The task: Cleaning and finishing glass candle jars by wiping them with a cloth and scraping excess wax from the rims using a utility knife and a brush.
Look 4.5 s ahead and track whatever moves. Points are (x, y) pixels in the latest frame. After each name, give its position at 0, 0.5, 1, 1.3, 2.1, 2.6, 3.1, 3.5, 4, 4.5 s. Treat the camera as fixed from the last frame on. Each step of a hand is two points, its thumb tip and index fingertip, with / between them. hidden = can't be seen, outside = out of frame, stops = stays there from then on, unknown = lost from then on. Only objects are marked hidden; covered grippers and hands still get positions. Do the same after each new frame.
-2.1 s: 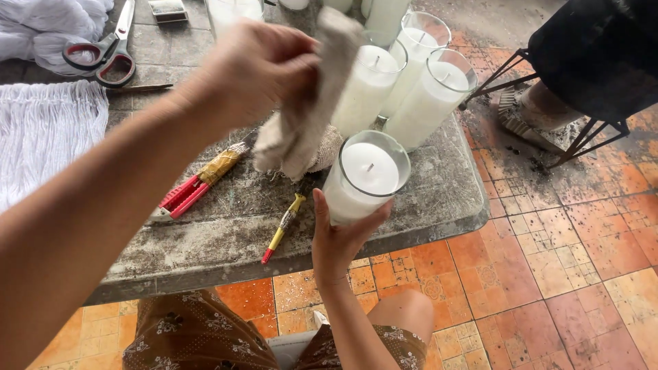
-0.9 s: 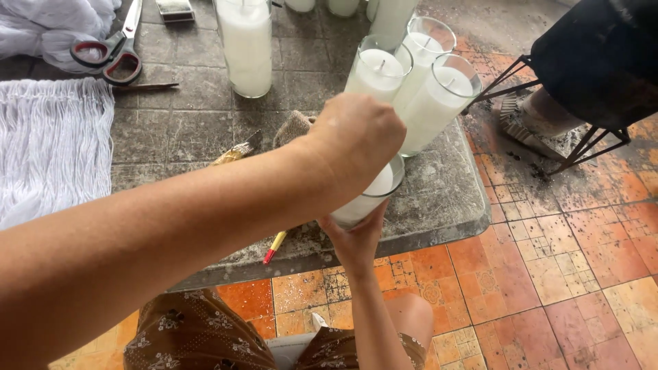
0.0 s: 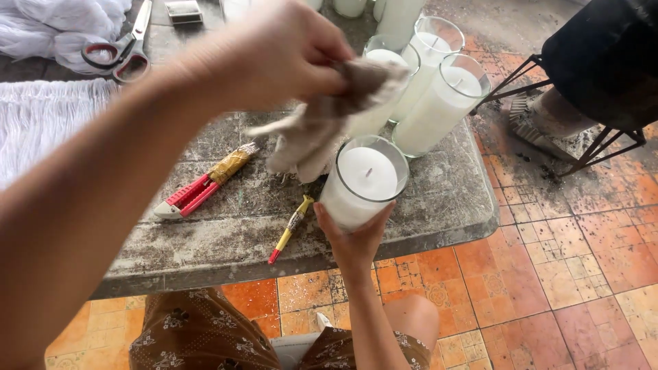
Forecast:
beige cloth rag: (321, 121) (394, 154) (389, 151) (313, 116) (279, 136) (270, 132) (324, 116) (403, 164) (271, 117) (332, 210)
white candle in glass jar: (362, 185) (367, 193) (365, 189) (361, 186) (346, 246) (365, 194) (370, 190) (375, 200) (411, 257) (396, 220)
left hand: (347, 90)/(341, 96) (376, 155)/(370, 144) (382, 151)/(370, 139) (314, 72)/(325, 97) (238, 113)/(252, 107) (236, 110)/(251, 98) (318, 100)/(331, 92) (378, 147)/(383, 159) (221, 79)/(235, 77) (344, 293)/(342, 275)
right hand: (319, 207)/(382, 182) (317, 210)/(392, 181) (318, 207)/(392, 178) (316, 207)/(388, 179) (305, 239)/(367, 205) (319, 211)/(405, 197) (323, 219)/(405, 199) (332, 218)/(388, 176) (361, 256)/(442, 250) (389, 250)/(346, 216)

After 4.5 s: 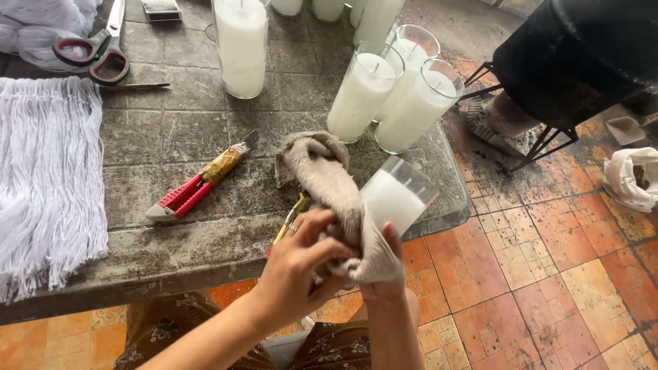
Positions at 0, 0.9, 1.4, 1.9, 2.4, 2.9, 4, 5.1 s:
beige cloth rag: (334, 195) (322, 179) (379, 176) (312, 152) (269, 150) (235, 133) (256, 63) (228, 113)
white candle in glass jar: (391, 202) (402, 207) (395, 176) (392, 171) (398, 182) (361, 181) (326, 136) (377, 105)
yellow brush with red tip: (290, 219) hidden hidden hidden hidden (216, 171) (167, 191) (167, 191)
left hand: (349, 272)/(348, 254) (321, 173)/(327, 155) (320, 204)/(328, 206) (333, 180)/(341, 204) (288, 200)/(281, 180) (202, 186)/(179, 187) (236, 69)/(238, 53) (332, 99)/(321, 56)
right hand: (388, 229)/(342, 202) (442, 189)/(388, 176) (434, 175)/(395, 156) (411, 165)/(396, 144) (355, 199)/(416, 162) (325, 188)/(371, 139) (308, 158)/(327, 118) (348, 105)/(403, 99)

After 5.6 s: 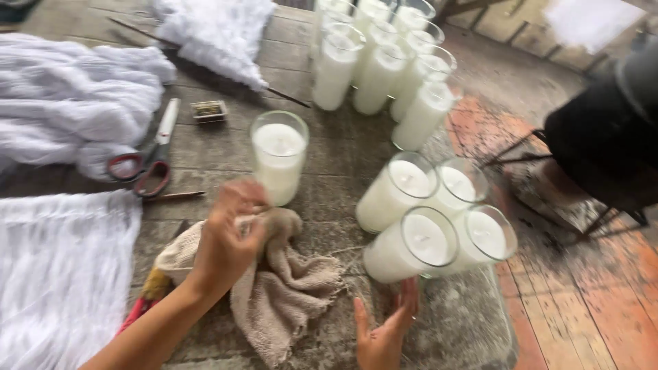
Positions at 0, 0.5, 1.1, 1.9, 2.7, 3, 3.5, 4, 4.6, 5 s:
white candle in glass jar: (279, 157) (317, 197) outside outside outside outside outside outside outside outside
red utility knife with taped neck: (149, 295) (149, 295) (149, 295) (166, 256) outside outside outside outside outside outside
left hand: (265, 223)/(265, 216) (312, 234)/(289, 185) outside/(364, 349) (176, 325)/(156, 301) outside outside outside outside outside outside
right hand: (360, 300)/(413, 279) (366, 293)/(405, 277) outside/(378, 349) outside outside outside outside outside outside outside

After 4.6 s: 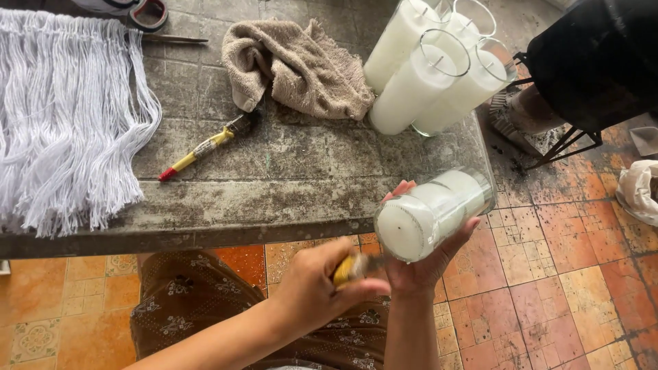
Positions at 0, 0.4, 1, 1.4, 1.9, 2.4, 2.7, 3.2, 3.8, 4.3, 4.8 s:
white candle in glass jar: (432, 214) (432, 217) (443, 220) (428, 217) (381, 253) (376, 252) (378, 265) (375, 262) (378, 260) (417, 179) (407, 151)
red utility knife with taped neck: (345, 270) (353, 249) (333, 269) (351, 267) (321, 231) (319, 218) (313, 222) (310, 232) (293, 200) (333, 165) (357, 162)
left hand: (384, 297)/(351, 279) (378, 261)/(356, 254) (356, 241)/(373, 237) (365, 271)/(364, 233) (386, 235)/(338, 227) (378, 229)/(335, 223) (377, 240)/(336, 233) (374, 248)/(335, 235) (361, 206)/(321, 209) (332, 185)/(326, 169) (338, 188)/(349, 162)
right hand: (479, 225)/(435, 182) (474, 235)/(424, 188) (475, 247)/(432, 191) (445, 243)/(399, 198) (362, 267)/(391, 223) (363, 272)/(386, 222) (387, 280)/(369, 242) (366, 278)/(382, 234) (358, 278)/(393, 230) (373, 202)/(432, 165) (413, 168)/(454, 132)

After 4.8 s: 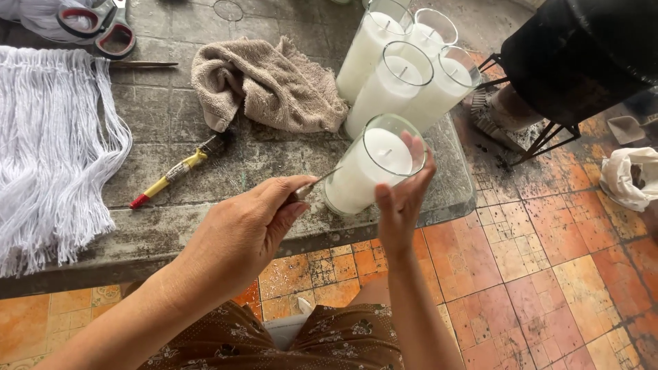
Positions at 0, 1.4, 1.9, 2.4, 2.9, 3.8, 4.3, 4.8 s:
white candle in glass jar: (372, 166) (340, 198) (332, 205) (333, 193) stops
red utility knife with taped neck: (300, 192) (288, 265) (268, 269) (260, 236) (264, 243) (263, 234) stops
left hand: (301, 210)/(312, 182) (282, 293)/(297, 253) (261, 286)/(297, 236) (252, 263)/(276, 214) (232, 269)/(281, 215) (245, 260)/(285, 211) (259, 265)/(280, 211) (252, 268)/(279, 216)
right hand: (377, 184)/(417, 145) (349, 224)/(338, 168) (336, 173)/(322, 177) (314, 159)/(325, 170) (317, 159)/(324, 167) (321, 158)/(336, 171) (321, 156)/(327, 168) (324, 157)/(325, 168)

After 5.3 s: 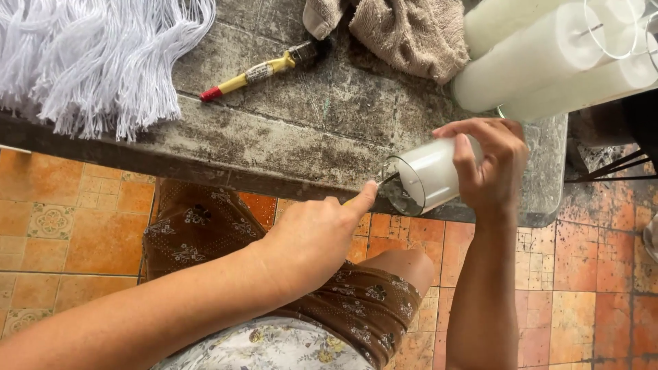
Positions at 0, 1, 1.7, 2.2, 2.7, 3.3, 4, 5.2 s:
white candle in glass jar: (437, 172) (443, 181) (452, 181) (445, 177) (446, 183) stops
red utility knife with taped neck: (365, 194) (360, 194) (365, 227) (356, 210) (357, 211) (351, 210) (342, 198) (359, 230)
left hand: (327, 224)/(371, 179) (333, 230)/(374, 183) (355, 234)/(378, 216) (324, 239)/(373, 194) (323, 230)/(374, 189) (318, 243)/(368, 196) (304, 239)/(367, 185) (342, 240)/(375, 208)
right hand: (462, 140)/(442, 141) (478, 144)/(448, 146) (496, 185)/(471, 154) (483, 147)/(452, 145) (491, 173)/(463, 147) (488, 166)/(460, 149) (476, 147)/(448, 142) (488, 169)/(457, 148)

